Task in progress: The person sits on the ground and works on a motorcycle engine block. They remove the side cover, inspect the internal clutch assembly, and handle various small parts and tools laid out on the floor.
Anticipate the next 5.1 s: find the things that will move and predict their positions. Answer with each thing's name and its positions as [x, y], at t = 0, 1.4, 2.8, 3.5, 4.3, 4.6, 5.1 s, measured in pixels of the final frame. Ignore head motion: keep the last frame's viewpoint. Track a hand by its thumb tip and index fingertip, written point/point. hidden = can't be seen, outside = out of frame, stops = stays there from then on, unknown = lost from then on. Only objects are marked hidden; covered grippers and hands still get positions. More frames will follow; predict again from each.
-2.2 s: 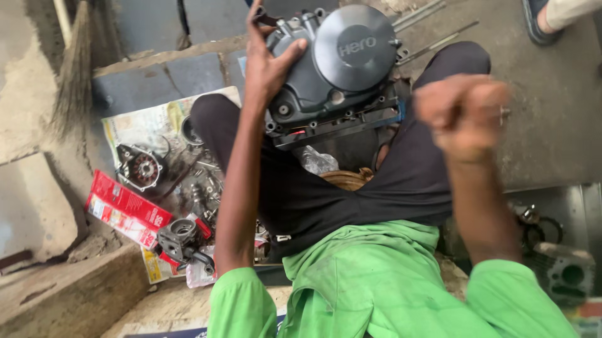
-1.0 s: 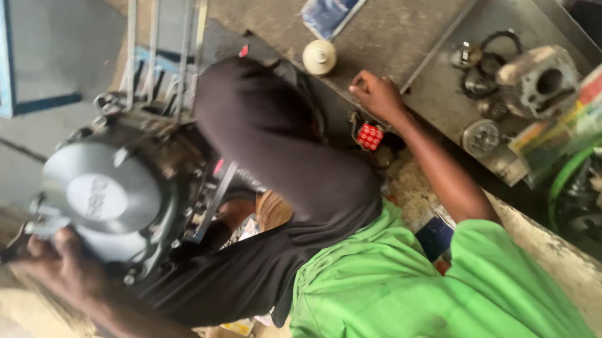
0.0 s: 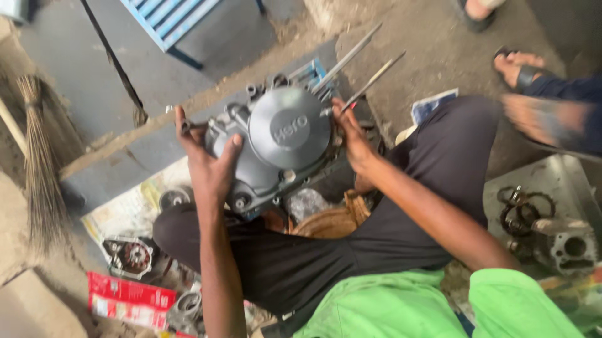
grey Hero motorcycle engine block: [271, 146] [289, 121] [284, 119] [283, 134] [301, 142] [302, 141] [297, 144]
left hand: [239, 138]/[174, 109] [223, 165]/[225, 160] [254, 182]/[237, 170] [266, 196]/[244, 183] [290, 215]/[283, 193] [285, 218]/[283, 195] [288, 209]/[274, 192]
right hand: [340, 114]/[332, 104] [358, 86]/[336, 77] [349, 89]/[343, 83] [244, 87]/[257, 14] [283, 83]/[303, 68] [284, 85]/[313, 83] [295, 81]/[306, 86]

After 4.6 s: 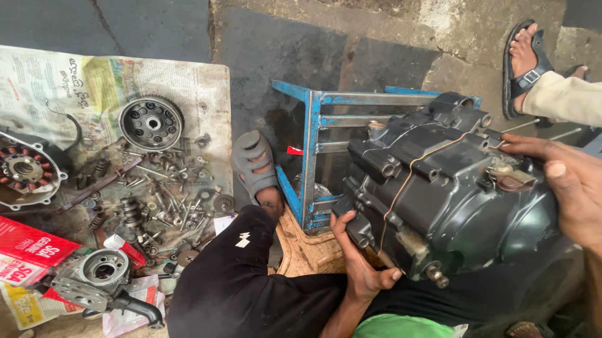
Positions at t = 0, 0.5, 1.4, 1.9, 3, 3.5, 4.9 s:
grey Hero motorcycle engine block: [450, 192] [446, 194] [432, 168] [449, 170] [446, 175] stops
left hand: [400, 274]/[351, 212] [385, 252]/[337, 202] [354, 215]/[326, 178] [364, 211]/[335, 173] outside/[340, 329] [188, 216]/[181, 215] outside
right hand: [550, 162]/[514, 148] [530, 148]/[499, 142] [532, 148]/[552, 95] [426, 167]/[428, 187] [522, 190]/[513, 201] [418, 216]/[417, 221] [413, 258]/[410, 258]

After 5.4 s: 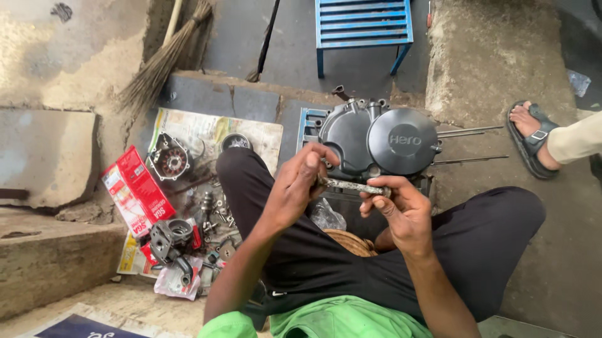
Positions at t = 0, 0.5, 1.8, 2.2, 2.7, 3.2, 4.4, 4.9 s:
short steel shaft tool: [356, 187] [356, 184] [386, 195] [372, 222] [403, 203] [350, 177] [324, 152] [329, 150]
left hand: [313, 151]/[337, 160] [320, 155]/[335, 158] [344, 178]/[342, 168] [362, 202]/[373, 220] [300, 144]/[289, 140] [322, 169]/[303, 160] [331, 167]/[312, 157] [329, 166]/[312, 158]
right hand: [374, 198]/[371, 179] [368, 198]/[373, 174] [368, 206]/[384, 174] [373, 218]/[374, 211] [486, 175]/[451, 210] [387, 156]/[377, 182] [333, 118]/[338, 144] [341, 109]/[343, 135]

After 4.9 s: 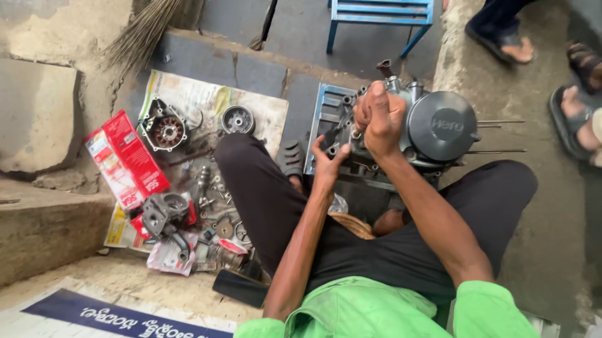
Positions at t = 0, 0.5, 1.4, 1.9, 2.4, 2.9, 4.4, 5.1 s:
short steel shaft tool: [359, 131] [351, 157] [373, 176] [412, 192] [420, 198] [419, 202] [481, 158] [463, 160]
left hand: [343, 147]/[322, 137] [311, 150]/[324, 142] [347, 150]/[321, 133] [337, 151]/[317, 135] [333, 150]/[316, 135] [332, 149]/[317, 135] [329, 94]/[318, 91] [322, 100]/[318, 108]
right hand: [381, 88]/[375, 117] [378, 140]/[376, 159] [396, 152]/[392, 177] [442, 165]/[421, 164] [444, 173]/[427, 165] [437, 175]/[420, 167] [546, 144]/[509, 165] [516, 155]/[487, 173]

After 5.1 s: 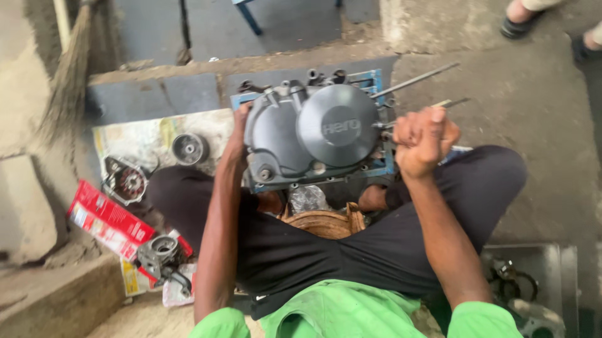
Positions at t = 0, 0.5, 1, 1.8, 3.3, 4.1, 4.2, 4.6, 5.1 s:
grey Hero motorcycle engine block: [313, 133] [311, 134] [313, 133] [317, 129] [322, 123] [330, 119] [319, 124] [312, 127] [312, 127]
short steel shaft tool: [392, 135] [389, 134] [397, 129] hidden [307, 194] [398, 174] [427, 174] [363, 224] hidden
left hand: [242, 108]/[253, 109] [244, 104]/[264, 113] [245, 100]/[263, 110] [252, 99]/[253, 104] [271, 91]/[267, 96] [268, 86]/[262, 88] [252, 102]/[253, 96] [313, 185]/[318, 179] [300, 196]/[300, 188]
right hand: [443, 116]/[424, 139] [443, 121]/[430, 145] [446, 106]/[426, 133] [421, 167]/[412, 184] [331, 201]/[342, 211] [473, 159]/[446, 178] [506, 136]/[475, 160] [346, 205]/[355, 212] [348, 218]/[344, 205]

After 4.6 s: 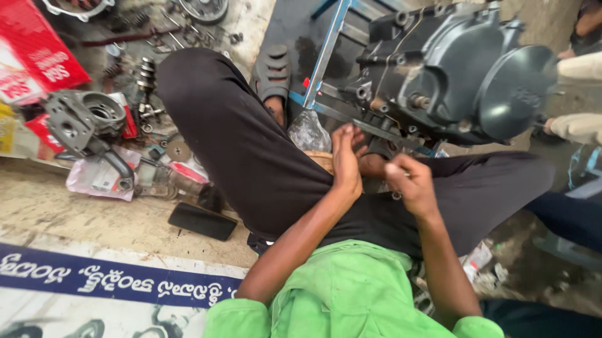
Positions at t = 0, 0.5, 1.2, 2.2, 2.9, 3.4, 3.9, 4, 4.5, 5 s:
grey Hero motorcycle engine block: [451, 75] [451, 75] [451, 75] [443, 87] [463, 79] [463, 79] [463, 79] [463, 79] [416, 70] [412, 73]
short steel shaft tool: [398, 191] hidden hidden hidden hidden [268, 61] hidden hidden hidden hidden
left hand: [346, 130]/[350, 126] [350, 136]/[346, 127] [353, 127]/[330, 111] [366, 63]/[335, 32] [341, 84]/[330, 62] [246, 106]/[256, 103] [173, 62]/[128, 46] [178, 31]/[142, 8] outside/[358, 6] outside/[363, 11]
right hand: [391, 167]/[392, 176] [360, 177]/[358, 163] [347, 189]/[346, 193] [522, 141]/[505, 159] [401, 167]/[400, 169] [469, 194]/[465, 146] [535, 155]/[545, 150] [527, 140]/[533, 140] [495, 81]/[472, 92] [489, 85]/[456, 88]

